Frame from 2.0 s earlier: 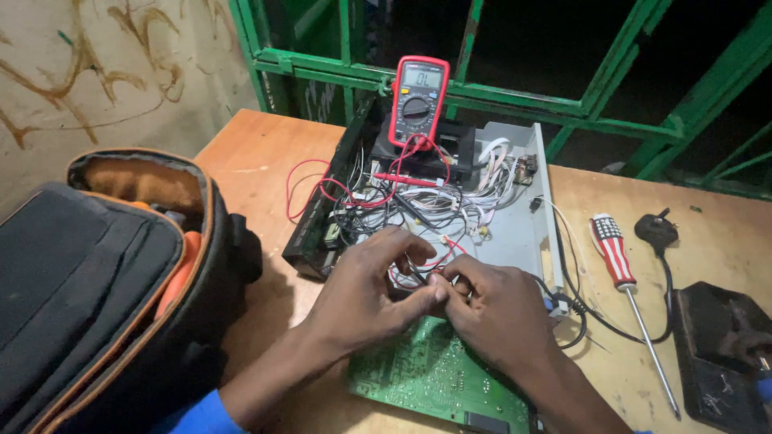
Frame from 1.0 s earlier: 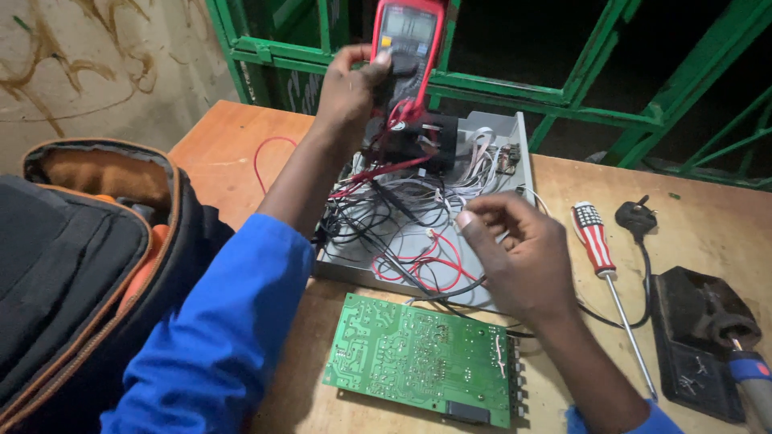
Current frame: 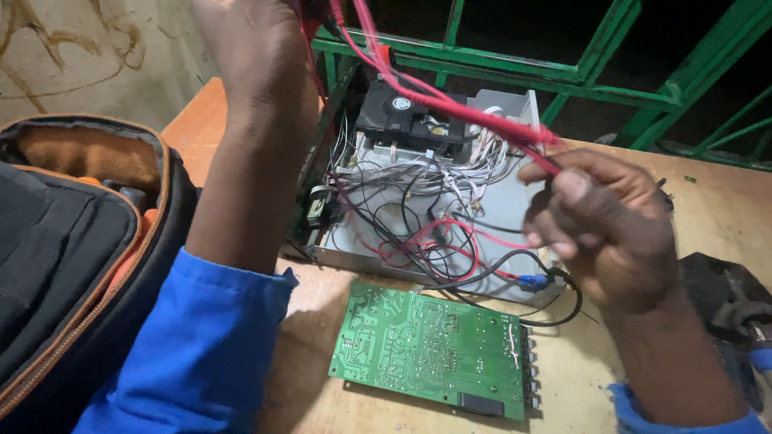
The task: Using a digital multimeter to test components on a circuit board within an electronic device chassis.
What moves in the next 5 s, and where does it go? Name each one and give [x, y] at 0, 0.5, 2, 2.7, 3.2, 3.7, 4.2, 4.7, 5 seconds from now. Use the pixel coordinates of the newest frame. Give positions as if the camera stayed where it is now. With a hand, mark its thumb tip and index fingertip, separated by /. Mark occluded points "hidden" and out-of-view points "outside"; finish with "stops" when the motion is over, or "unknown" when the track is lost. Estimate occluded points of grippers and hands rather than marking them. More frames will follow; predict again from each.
red digital multimeter: [435, 25] [380, 27] [394, 31] [449, 35] [357, 4] [470, 37] [434, 40] [367, 33] [438, 51]
red test probe with lead: [513, 135] [439, 239] [466, 194] [473, 223] [456, 213] [466, 218] [467, 218] [486, 211] [616, 323]
black test probe with lead: [436, 241] [436, 241] [436, 241] [436, 241] [436, 241] [430, 235] [442, 251] [448, 243] [479, 274]
right hand: [563, 189]/[524, 175] [660, 113]/[597, 156] [537, 126]/[531, 130] [482, 248]/[457, 219] [644, 91]/[659, 129] [515, 115]/[505, 145] [473, 172]/[490, 203] [699, 78]/[671, 73] [640, 55]/[599, 20]

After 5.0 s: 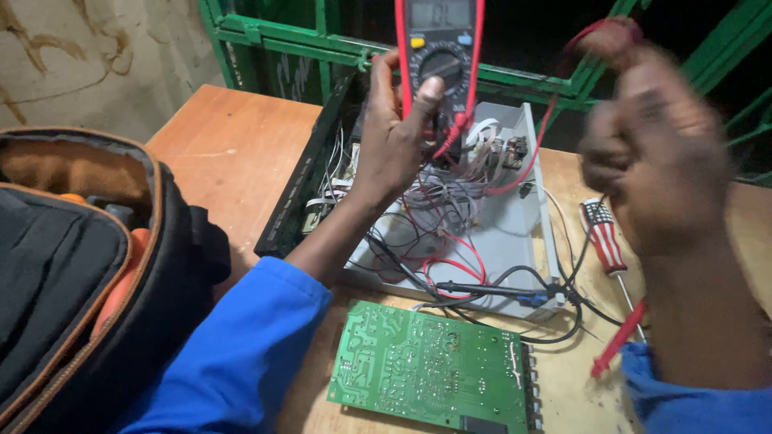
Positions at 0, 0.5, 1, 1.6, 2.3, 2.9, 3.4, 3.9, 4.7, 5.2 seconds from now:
red digital multimeter: [439, 63] [494, 83] [416, 52] [413, 113] [391, 161] [389, 158] [396, 159] [398, 153] [393, 162] [393, 162]
red test probe with lead: [619, 339] [583, 327] [620, 135] [689, 167] [612, 165] [529, 181] [524, 161] [486, 176] [512, 260] [488, 326]
black test probe with lead: [482, 289] [468, 291] [576, 221] [683, 159] [616, 155] [532, 173] [529, 167] [471, 175] [436, 232] [396, 248]
left hand: [432, 78]/[420, 54] [460, 91]/[475, 79] [385, 51]/[402, 56] [397, 114]/[399, 108] [374, 166]/[379, 155] [385, 163]/[382, 154] [385, 150]/[378, 155] [409, 147]/[381, 153] [451, 263]/[451, 273] [422, 274]/[423, 302]
right hand: [644, 73]/[601, 36] [510, 169]/[492, 181] [579, 130]/[595, 122] [721, 99]/[740, 123] [640, 120]/[602, 98] [549, 149]/[506, 161] [534, 135]/[511, 141] [446, 176]/[442, 181] [509, 202]/[462, 210] [458, 306]/[437, 321]

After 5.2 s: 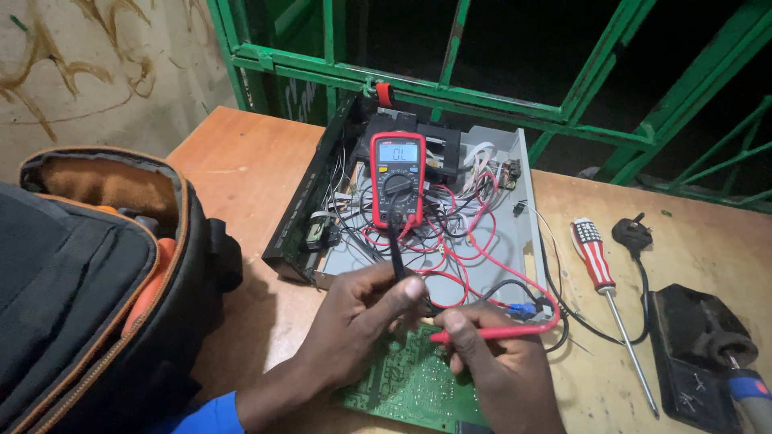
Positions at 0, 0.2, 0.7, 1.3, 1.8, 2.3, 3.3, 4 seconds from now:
red test probe with lead: [482, 334] [483, 323] [477, 310] [480, 325] [482, 332] [475, 299] [485, 332] [490, 331]
black test probe with lead: [397, 259] [401, 274] [387, 265] [388, 292] [375, 281] [381, 265] [386, 282] [383, 278]
left hand: [421, 282]/[422, 309] [425, 293]/[436, 305] [416, 287]/[411, 293] [422, 309]/[413, 314] [411, 312]/[407, 313] [410, 284]/[405, 288] [411, 302]/[410, 300] [412, 307]/[413, 301]
right hand: [454, 315]/[435, 329] [439, 312]/[428, 326] [433, 311]/[428, 322] [437, 326]/[426, 326] [442, 335]/[431, 327] [438, 297]/[440, 295] [444, 317]/[439, 318] [450, 323]/[442, 318]

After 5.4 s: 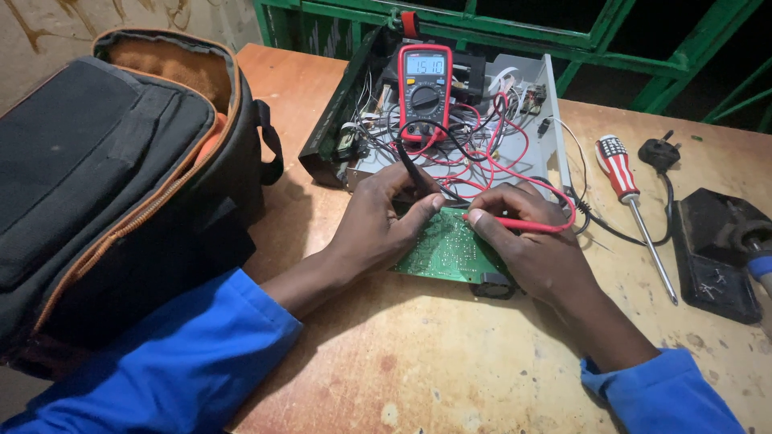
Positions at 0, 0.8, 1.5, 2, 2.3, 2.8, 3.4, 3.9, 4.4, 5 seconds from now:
left hand: [441, 195]/[442, 191] [438, 197]/[444, 196] [439, 197]/[446, 193] [438, 198]/[444, 196] [437, 197]/[443, 196] [448, 203]/[449, 201] [446, 202]/[450, 199] [450, 204]/[451, 197] [455, 213]/[457, 206] [453, 210]/[455, 205]

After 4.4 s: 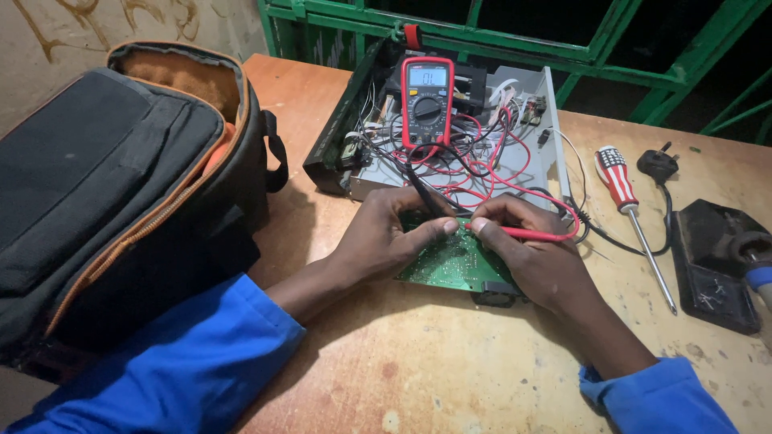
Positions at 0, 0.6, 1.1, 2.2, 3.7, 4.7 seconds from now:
left hand: [457, 223]/[459, 216] [455, 220]/[457, 215] [454, 218]/[458, 215] [458, 221]/[461, 217] [457, 248]/[454, 239] [458, 246]/[453, 239]

